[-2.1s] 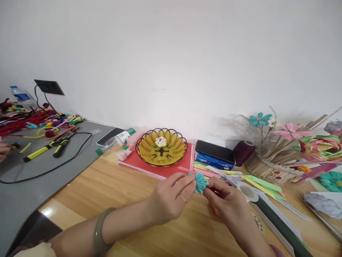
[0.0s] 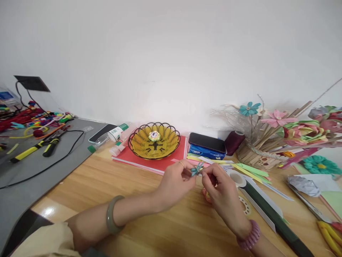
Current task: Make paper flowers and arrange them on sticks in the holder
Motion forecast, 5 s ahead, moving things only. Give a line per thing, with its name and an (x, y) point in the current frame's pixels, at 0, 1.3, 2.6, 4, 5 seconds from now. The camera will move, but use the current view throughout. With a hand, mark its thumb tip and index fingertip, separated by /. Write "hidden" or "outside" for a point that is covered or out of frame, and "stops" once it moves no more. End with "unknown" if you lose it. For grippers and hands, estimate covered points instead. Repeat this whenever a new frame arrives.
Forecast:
small teal flower: (197, 170) (206, 185) (66, 171) (119, 126) (131, 106)
pink hot glue gun: outside outside (68, 162) (105, 118) hidden
left hand: (194, 176)/(197, 172) (211, 193)/(203, 179) (69, 174)/(65, 175) (119, 131)/(119, 127) (128, 110)/(128, 110)
right hand: (204, 172)/(203, 180) (230, 169)/(226, 171) (78, 162)/(79, 159) (143, 137)/(144, 138) unknown

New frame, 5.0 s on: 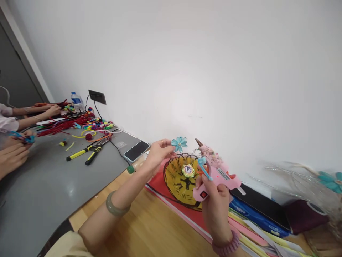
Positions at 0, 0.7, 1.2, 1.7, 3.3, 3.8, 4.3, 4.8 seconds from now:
small teal flower: (180, 143) (180, 147) (182, 148) (181, 147) (97, 134) (72, 155) (161, 161) outside
pink hot glue gun: hidden (202, 177) (202, 177) (201, 178) (115, 176) (109, 181) (105, 184) (105, 184)
left hand: (177, 147)/(175, 146) (178, 150)/(175, 148) (178, 151)/(176, 149) (178, 150)/(176, 149) (91, 139)/(86, 139) (64, 163)/(61, 161) (153, 170)/(145, 162) outside

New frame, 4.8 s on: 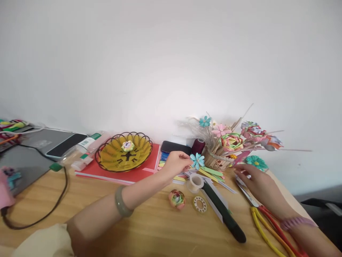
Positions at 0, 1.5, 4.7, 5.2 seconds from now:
small teal flower: (197, 161) (207, 154) (209, 157) (209, 156)
left hand: (195, 163)/(192, 162) (204, 159)/(202, 160) (203, 164)/(209, 162) (206, 163)/(210, 161)
right hand: (233, 172)/(231, 172) (226, 158)/(226, 159) unknown

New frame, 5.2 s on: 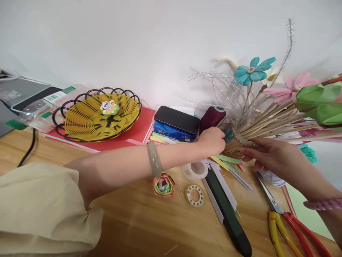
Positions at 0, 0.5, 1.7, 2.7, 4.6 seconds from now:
small teal flower: (228, 134) (228, 133) (236, 133) hidden hidden
woven holder with flower arrangement: (247, 136) (248, 136) (250, 140) (279, 138) (272, 143)
left hand: (219, 144)/(227, 141) (220, 144)/(229, 147) (223, 142)/(233, 144) (308, 129)/(316, 107) (242, 141)/(235, 143)
right hand: (241, 149)/(242, 150) (241, 145)/(242, 153) (275, 154)/(267, 142) (285, 144)/(274, 130) outside

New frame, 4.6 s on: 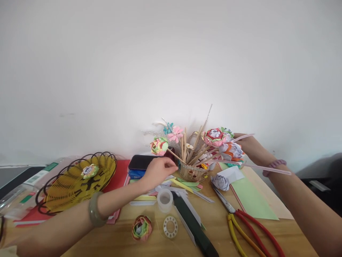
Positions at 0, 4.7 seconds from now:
woven holder with flower arrangement: (192, 163) (194, 171)
right hand: (224, 138)/(220, 139) (207, 202)/(208, 205)

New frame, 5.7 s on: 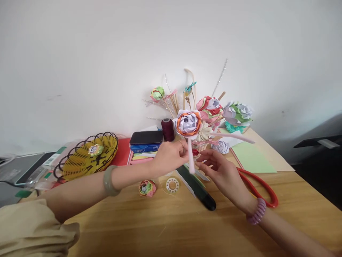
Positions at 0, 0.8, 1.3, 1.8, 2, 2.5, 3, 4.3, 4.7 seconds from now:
small red flower: (195, 152) (204, 158) (200, 148) (196, 147) (198, 148) (208, 165) (206, 168) (210, 158) (210, 158)
right hand: (198, 161)/(199, 157) (204, 154)/(203, 153) (203, 150)/(203, 150) (197, 148)/(197, 146) (200, 149)/(200, 149) (212, 165)/(209, 165) (203, 170)/(198, 169) (203, 148)/(205, 144) unknown

